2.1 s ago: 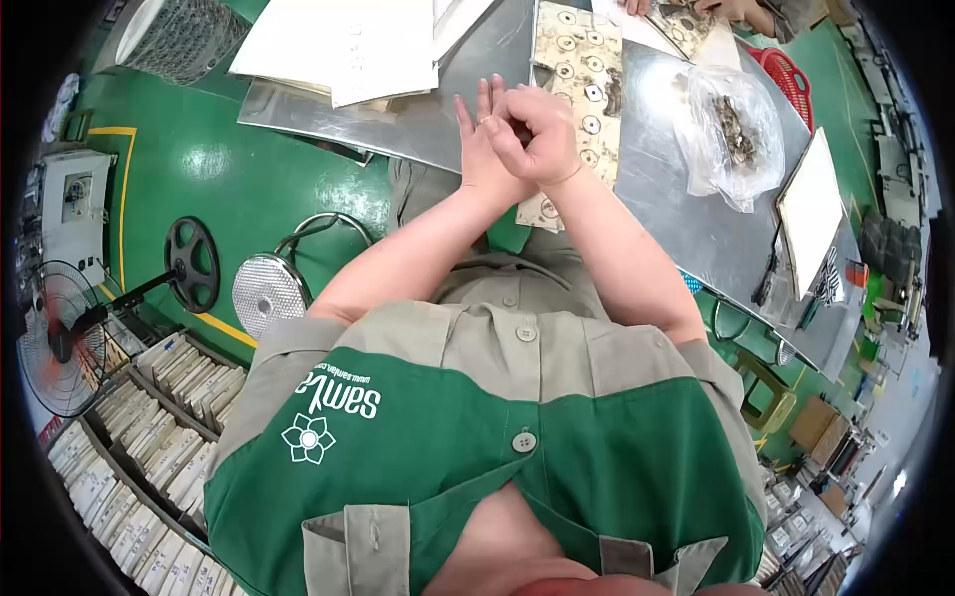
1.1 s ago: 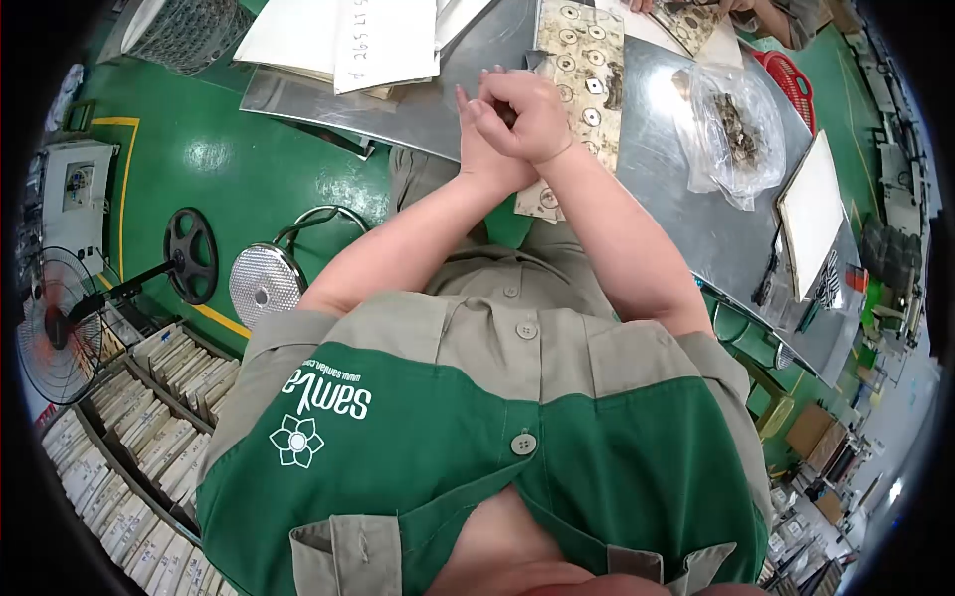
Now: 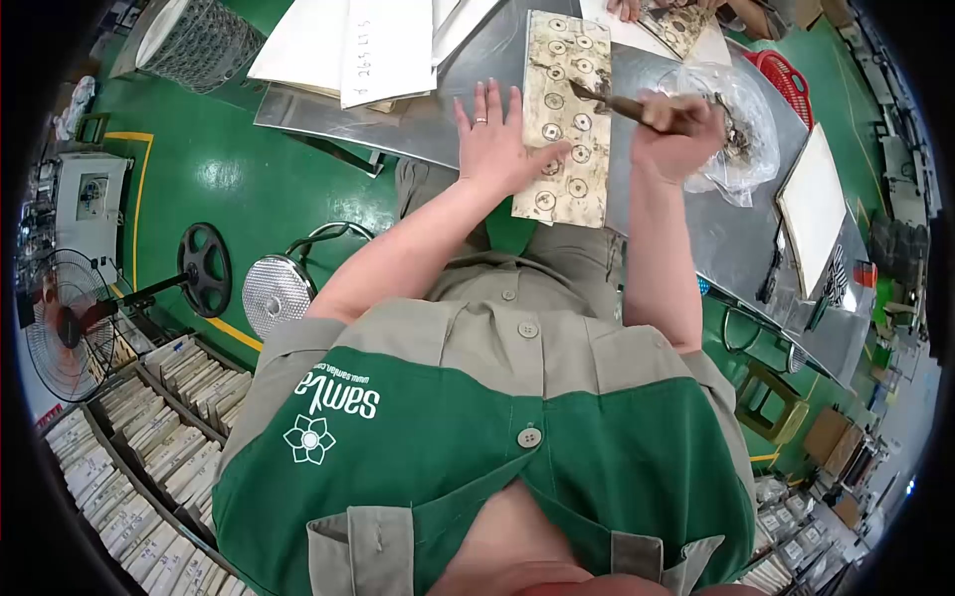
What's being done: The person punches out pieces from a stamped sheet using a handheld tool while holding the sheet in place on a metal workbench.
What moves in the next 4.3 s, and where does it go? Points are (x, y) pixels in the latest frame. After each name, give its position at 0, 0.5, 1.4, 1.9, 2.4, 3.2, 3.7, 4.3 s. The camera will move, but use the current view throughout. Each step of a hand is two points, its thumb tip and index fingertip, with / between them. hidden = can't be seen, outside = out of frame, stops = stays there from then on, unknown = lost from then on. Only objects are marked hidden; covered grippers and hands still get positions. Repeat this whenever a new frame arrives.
wooden-handled chisel: (630, 107) (670, 208) (669, 213) (669, 219) (669, 220) (658, 211) (645, 161) (642, 157)
small brown scrap piece: hidden hidden (666, 91) (732, 149) (739, 145) hidden hidden hidden
left hand: (564, 149)/(506, 85) (540, 63)/(534, 39) (663, 82)/(673, 86) (722, 124)/(740, 145) (728, 140)/(745, 139) (535, 90)/(518, 55) (515, 77)/(503, 50) (524, 80)/(506, 52)
right hand: (718, 110)/(678, 108) (741, 214)/(727, 208) (738, 211)/(722, 206) (732, 203)/(717, 204) (730, 201)/(717, 203) (728, 190)/(715, 192) (725, 143)/(701, 134) (710, 136)/(697, 136)

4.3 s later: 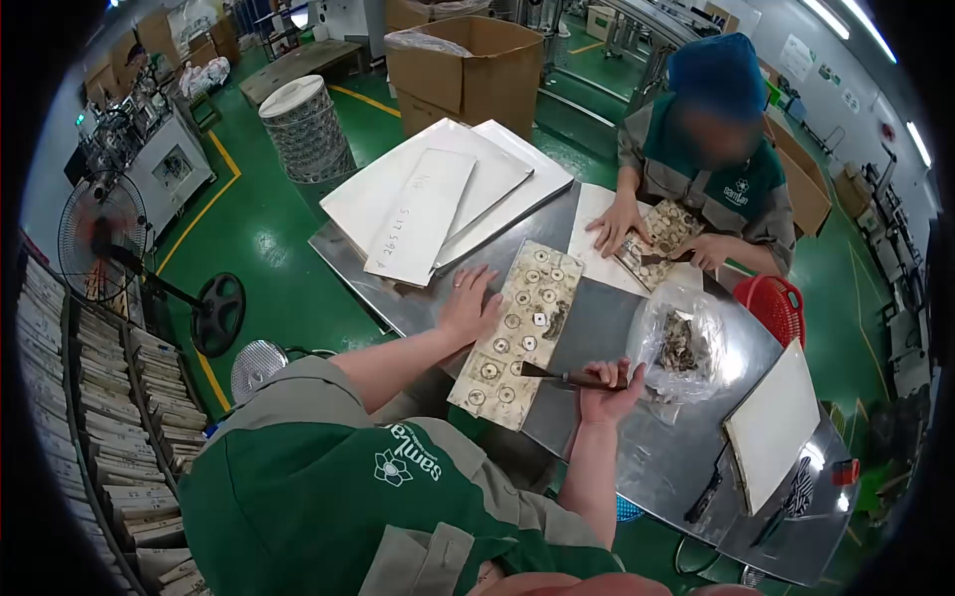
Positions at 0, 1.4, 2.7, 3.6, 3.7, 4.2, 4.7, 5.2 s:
left hand: (497, 298)/(491, 272) (494, 292)/(491, 300) (193, 108)/(171, 143) (391, 164)/(379, 146) (481, 198)/(455, 170) (505, 259)/(494, 232) stops

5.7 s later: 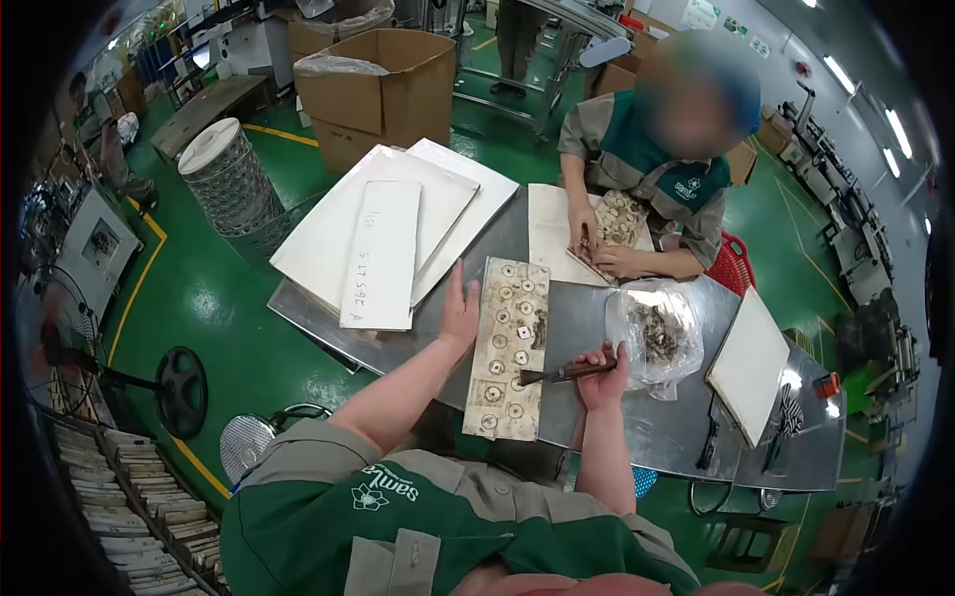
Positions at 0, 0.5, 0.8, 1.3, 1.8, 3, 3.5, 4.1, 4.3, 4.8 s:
left hand: (475, 286)/(457, 261) (473, 285)/(456, 263) (475, 287)/(459, 264) (473, 281)/(447, 259) (183, 231)/(161, 240) (471, 273)/(457, 251) stops

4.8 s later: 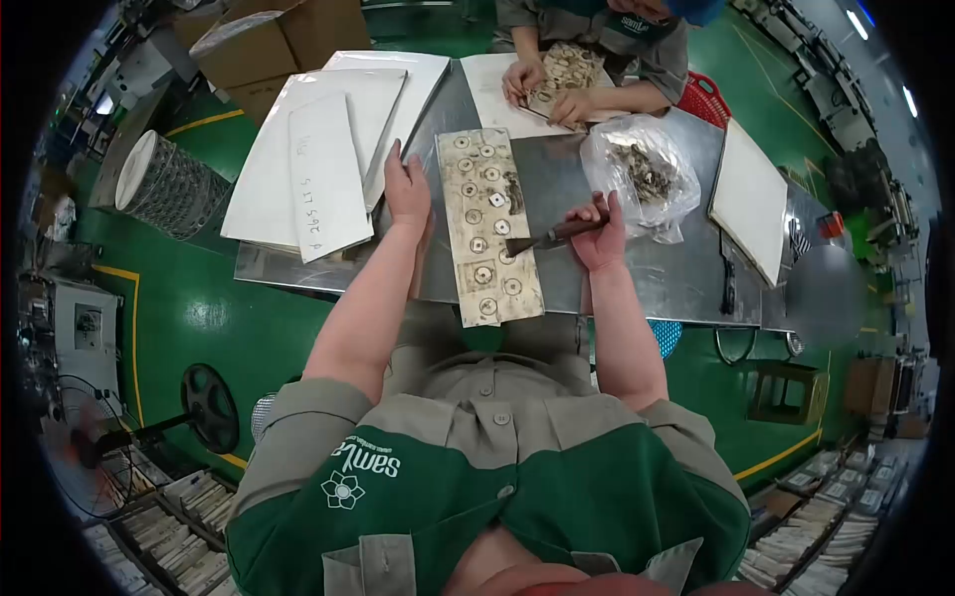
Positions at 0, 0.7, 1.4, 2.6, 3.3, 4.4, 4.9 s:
wooden-handled chisel: (557, 234) (570, 227) (524, 308) (523, 289) (515, 270) (516, 272) (523, 269)
left hand: (413, 155)/(398, 142) (418, 154)/(401, 140) (492, 234)/(445, 204) (498, 246)/(452, 208) stops
right hand: (616, 193)/(600, 198) (646, 200)/(615, 199) (501, 328)/(512, 307) (511, 328)/(517, 320) (495, 285)/(499, 286) (514, 271)/(510, 276) (523, 267)/(516, 270)

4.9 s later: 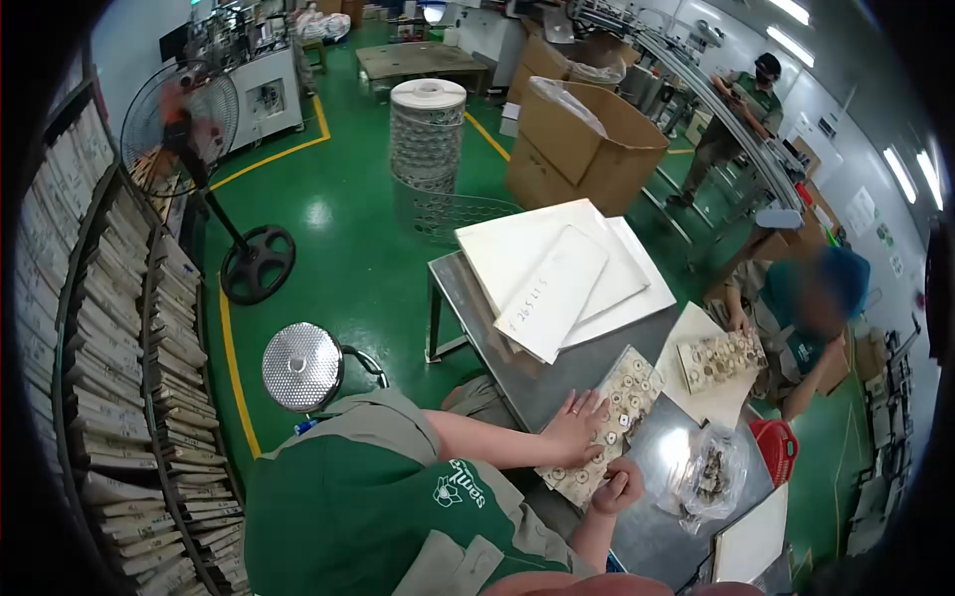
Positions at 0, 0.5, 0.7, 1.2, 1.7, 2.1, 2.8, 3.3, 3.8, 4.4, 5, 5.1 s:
wooden-handled chisel: (618, 472) (623, 472) (630, 469) (629, 468) (632, 466) (613, 479) (626, 484) (616, 510) (616, 478) (623, 470) (625, 467) (628, 463)
right hand: (624, 471)/(609, 469) (620, 471)/(610, 471) (614, 469)/(612, 472) (612, 464)/(612, 469) (616, 464)/(614, 465) (589, 479)/(591, 482) (619, 480)/(612, 482) (614, 505)/(600, 505) (603, 483)/(599, 482) (614, 469)/(608, 468) (625, 467)/(615, 469) (626, 458)/(618, 463)

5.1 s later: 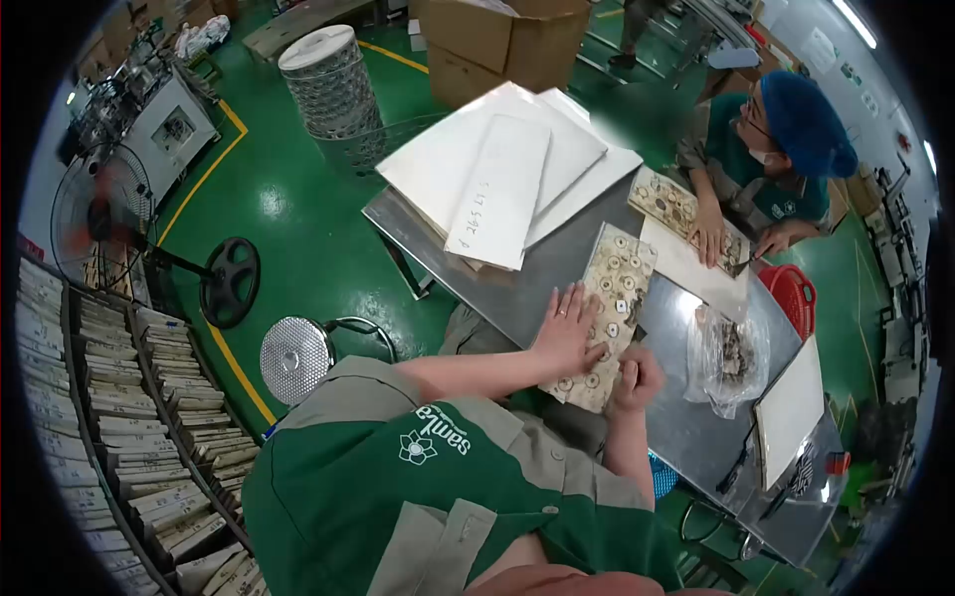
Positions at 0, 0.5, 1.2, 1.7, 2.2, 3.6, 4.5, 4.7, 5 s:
wooden-handled chisel: (633, 361) (631, 368) (636, 371) (634, 373) (627, 372) (637, 364) (635, 368) (634, 368) (629, 388)
left hand: (602, 347)/(592, 293) (601, 348)/(594, 293) (602, 347)/(595, 294) (600, 347)/(594, 294) (602, 347)/(594, 293) (702, 469)/(692, 485) (687, 463)/(729, 455) (625, 341)/(632, 291) (603, 370)/(593, 293)
right hand: (628, 357)/(622, 362) (619, 376)/(615, 375) (624, 377)/(620, 381) (623, 376)/(619, 380) (606, 375)/(608, 377) (641, 369)/(627, 368) (638, 367)/(627, 369) (635, 374)/(626, 373) (623, 396)/(613, 394)

